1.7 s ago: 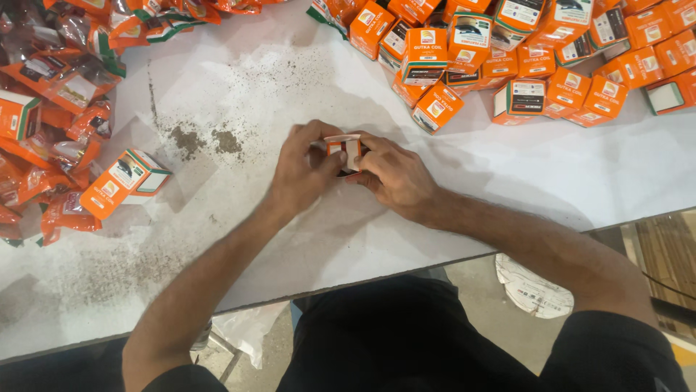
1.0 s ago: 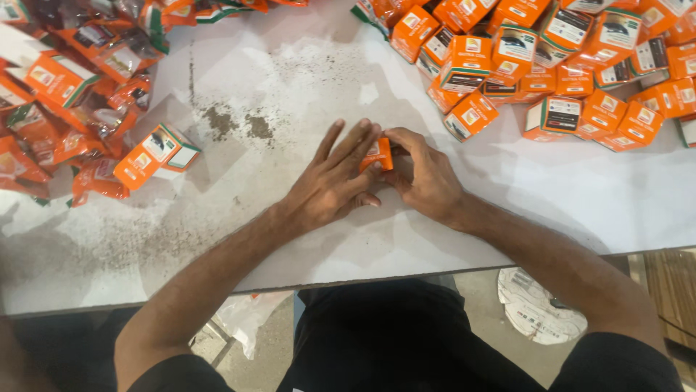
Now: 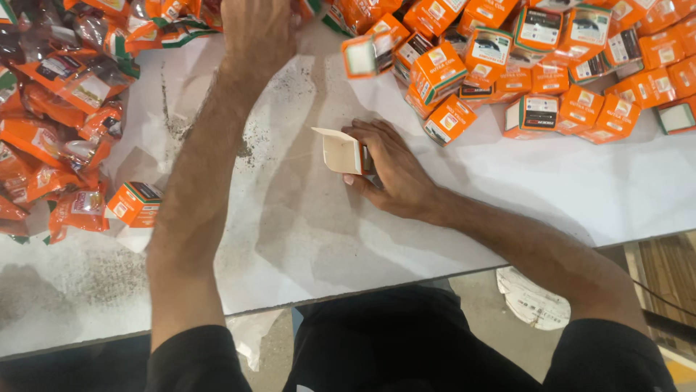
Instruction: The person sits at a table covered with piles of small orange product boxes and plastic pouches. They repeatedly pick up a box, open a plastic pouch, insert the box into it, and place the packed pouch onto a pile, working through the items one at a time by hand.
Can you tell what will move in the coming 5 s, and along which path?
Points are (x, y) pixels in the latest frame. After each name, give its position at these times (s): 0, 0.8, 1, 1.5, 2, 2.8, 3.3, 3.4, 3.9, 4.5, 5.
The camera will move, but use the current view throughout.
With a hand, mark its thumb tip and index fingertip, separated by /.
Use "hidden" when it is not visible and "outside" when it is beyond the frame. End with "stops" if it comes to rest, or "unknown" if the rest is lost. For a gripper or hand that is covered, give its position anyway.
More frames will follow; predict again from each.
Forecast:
small orange product box: (346, 154) (344, 175) (343, 181) (336, 174) (343, 175) (346, 181) (418, 38) hidden hidden hidden hidden
small orange product box: (136, 205) (136, 205) (136, 205) (136, 205) (136, 205) (136, 205) (143, 200) (220, 197) (338, 166) (344, 173) (337, 171)
orange and green plastic pouch: hidden (347, 184) (348, 185) (334, 170) hidden hidden hidden hidden hidden hidden hidden
orange and green plastic pouch: hidden (260, 41) (260, 41) (260, 41) (260, 41) (260, 41) (260, 41) (260, 41) (279, 50) (350, 190) (341, 172)
left hand: (300, 19)/outside (349, 195)/(331, 168) (348, 197)/(342, 169) (343, 166)/(332, 157) (328, 176)/(334, 168) (351, 205)/(335, 197) (168, 212)/(125, 182) (214, 204)/(209, 180) (272, 62)/(280, 40) (347, 190)/(346, 177) (336, 173)/(313, 136)
right hand: (345, 179)/(349, 133) (354, 201)/(351, 161) (347, 203)/(352, 159) (355, 198)/(348, 160) (355, 191)/(353, 178) (354, 197)/(366, 167) (365, 151)/(390, 103) (343, 206)/(340, 137) (354, 189)/(349, 142) (364, 193)/(347, 149) (351, 198)/(352, 144)

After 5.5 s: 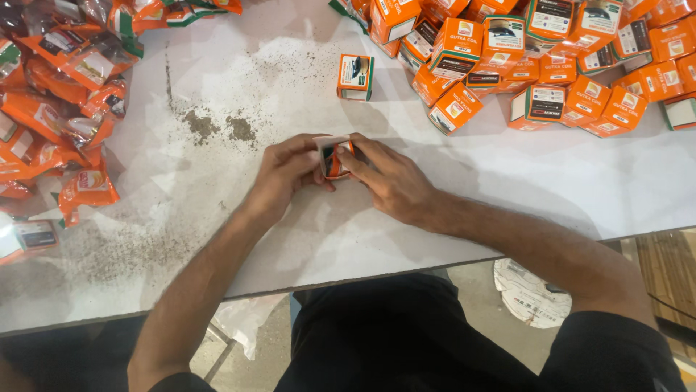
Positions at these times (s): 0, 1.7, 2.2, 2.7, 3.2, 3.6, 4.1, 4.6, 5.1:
small orange product box: (336, 159) outside hidden hidden hidden hidden hidden hidden hidden
small orange product box: hidden hidden hidden hidden (336, 183) (337, 165) (349, 168) (341, 169) (332, 164)
orange and green plastic pouch: hidden hidden hidden hidden (219, 121) (221, 104) (329, 192) (348, 163) hidden
right hand: (366, 180)/(340, 148) (365, 127)/(389, 79) (347, 150)/(347, 113) (334, 161)/(328, 122) (352, 162)/(313, 143) (343, 189)/(340, 133) (353, 191)/(349, 151) (349, 192)/(353, 145) (350, 183)/(341, 149)

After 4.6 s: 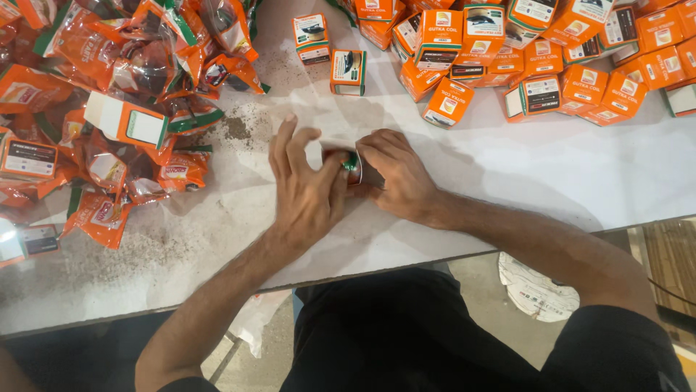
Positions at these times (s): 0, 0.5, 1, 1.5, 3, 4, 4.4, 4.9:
small orange product box: (344, 170) (333, 166) (343, 163) (345, 162) (369, 77) stops
small orange product box: (128, 120) (128, 120) (128, 120) (128, 120) (332, 169) (334, 170) (330, 171) (324, 171)
orange and green plastic pouch: (183, 169) (183, 169) (183, 169) (183, 169) (226, 161) (332, 170) (331, 175) (323, 174)
left hand: (342, 171)/(340, 154) (330, 152)/(340, 145) (332, 162)/(338, 143) (342, 179)/(338, 172) (222, 185)/(220, 171) (335, 180)/(332, 158) (335, 174)/(333, 158) (319, 176)/(332, 157)
right hand: (351, 194)/(354, 146) (352, 184)/(342, 151) (350, 184)/(353, 165) (357, 184)/(368, 160) (341, 198)/(340, 153) (346, 196)/(343, 151) (341, 201)/(343, 156) (340, 194)/(335, 171)

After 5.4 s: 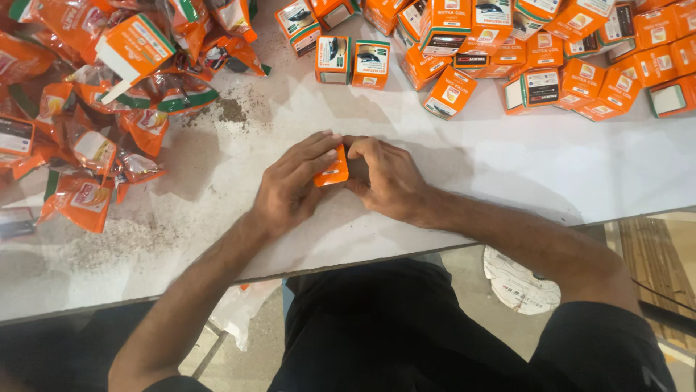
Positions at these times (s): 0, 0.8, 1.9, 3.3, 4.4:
small orange product box: (136, 49) (136, 49) (293, 131) (332, 161) (327, 161)
orange and green plastic pouch: (181, 93) (181, 93) hidden (335, 163) (326, 155)
left hand: (339, 187)/(334, 150) (335, 183)/(330, 173) (273, 132)/(278, 107) (341, 185)/(331, 163) (327, 162)/(323, 151)
right hand: (346, 183)/(351, 153) (341, 181)/(340, 136) (351, 161)/(341, 111) (342, 190)/(339, 149) (339, 189)/(342, 162)

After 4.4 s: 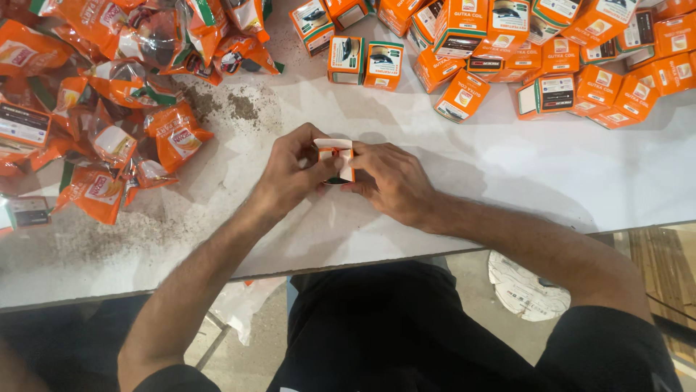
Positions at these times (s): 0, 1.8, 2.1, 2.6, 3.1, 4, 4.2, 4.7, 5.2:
small orange product box: hidden hidden (352, 140) (343, 159) (339, 160) (334, 159) (328, 162) (324, 161) (327, 156)
orange and green plastic pouch: (245, 57) (245, 57) (245, 57) (246, 112) (347, 161) (335, 164) (333, 163) (323, 159) hidden
right hand: (347, 190)/(350, 163) (361, 160)/(365, 88) (346, 173)/(354, 125) (347, 188)/(351, 138) (346, 189)/(348, 148) (348, 189)/(345, 147) (344, 186)/(348, 139) (356, 175)/(343, 145) (350, 178)/(339, 142)

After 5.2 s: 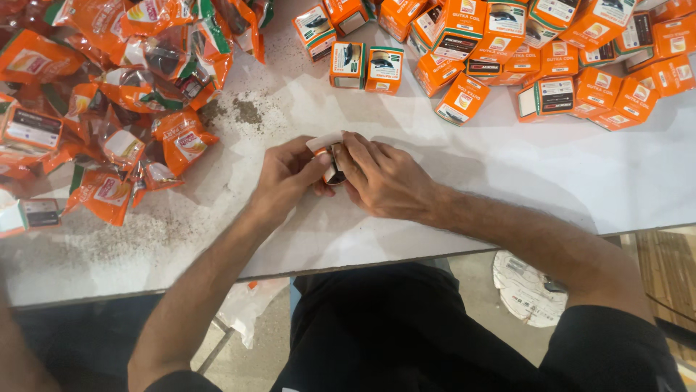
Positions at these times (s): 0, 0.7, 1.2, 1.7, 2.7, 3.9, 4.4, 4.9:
small orange product box: (329, 160) (341, 164) (347, 145) (400, 46) stops
orange and green plastic pouch: (185, 140) (185, 140) (185, 140) (185, 140) (339, 166) (333, 157) hidden hidden
left hand: (324, 157)/(334, 150) (337, 177)/(333, 168) (305, 168)/(304, 140) unknown
right hand: (352, 182)/(340, 146) (349, 187)/(357, 157) (358, 154)/(344, 115) (355, 155)/(364, 89) (354, 190)/(348, 145) (352, 177)/(339, 147) (353, 176)/(356, 153) (348, 174)/(358, 140)

